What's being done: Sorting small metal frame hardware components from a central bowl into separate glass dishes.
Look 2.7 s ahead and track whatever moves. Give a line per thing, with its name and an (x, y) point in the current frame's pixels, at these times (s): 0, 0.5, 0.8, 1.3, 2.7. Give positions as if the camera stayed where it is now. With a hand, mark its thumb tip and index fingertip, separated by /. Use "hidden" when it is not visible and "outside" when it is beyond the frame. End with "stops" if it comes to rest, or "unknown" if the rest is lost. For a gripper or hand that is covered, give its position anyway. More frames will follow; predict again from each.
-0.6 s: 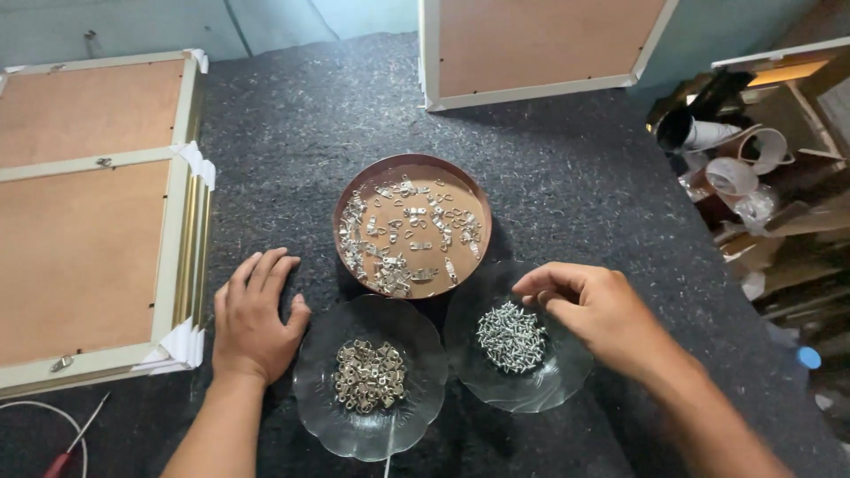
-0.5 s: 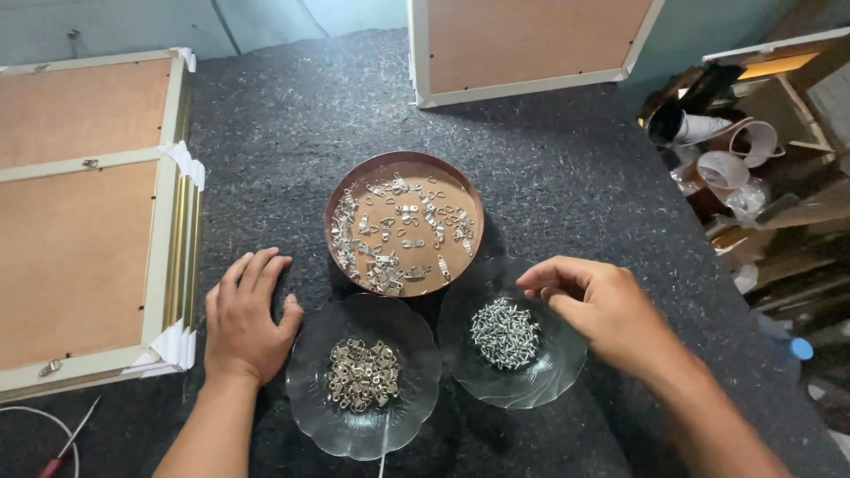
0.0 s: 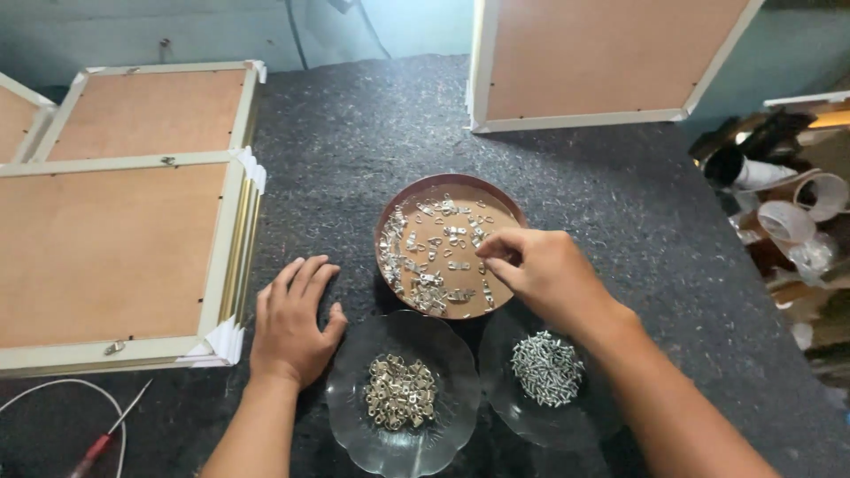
small silver screw: hidden hidden hidden (405, 209) (480, 272)
right hand: (493, 267)/(482, 257) (409, 217)/(409, 215) (414, 220)/(416, 215) (410, 213)/(410, 212) (487, 283)/(478, 269)

